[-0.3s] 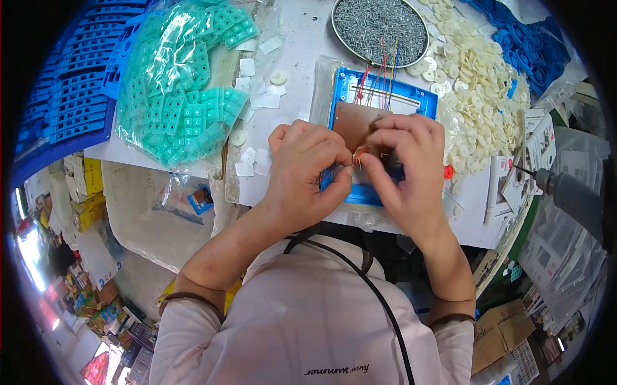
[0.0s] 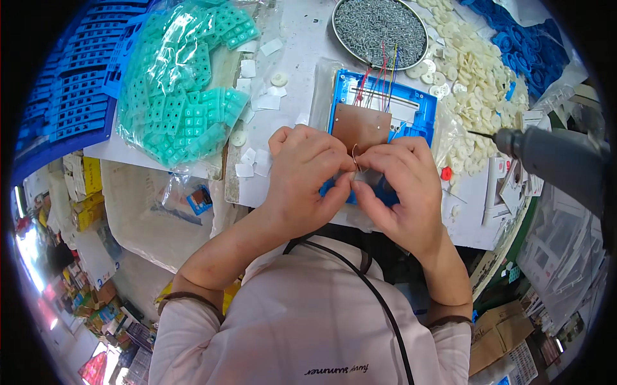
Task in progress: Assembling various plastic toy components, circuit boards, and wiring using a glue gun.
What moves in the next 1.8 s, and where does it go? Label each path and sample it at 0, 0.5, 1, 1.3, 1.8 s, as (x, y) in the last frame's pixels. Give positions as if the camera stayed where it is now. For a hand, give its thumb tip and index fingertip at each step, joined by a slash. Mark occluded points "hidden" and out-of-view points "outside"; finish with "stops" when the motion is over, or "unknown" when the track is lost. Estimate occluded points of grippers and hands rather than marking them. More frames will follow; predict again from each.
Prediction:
left hand: (342, 176)/(346, 172) (338, 166)/(346, 159) (340, 168)/(348, 164) (347, 159)/(349, 158) (344, 171)/(348, 163)
right hand: (362, 181)/(364, 163) (362, 177)/(364, 162) (363, 174)/(368, 167) (364, 188)/(366, 177) (372, 188)/(367, 177)

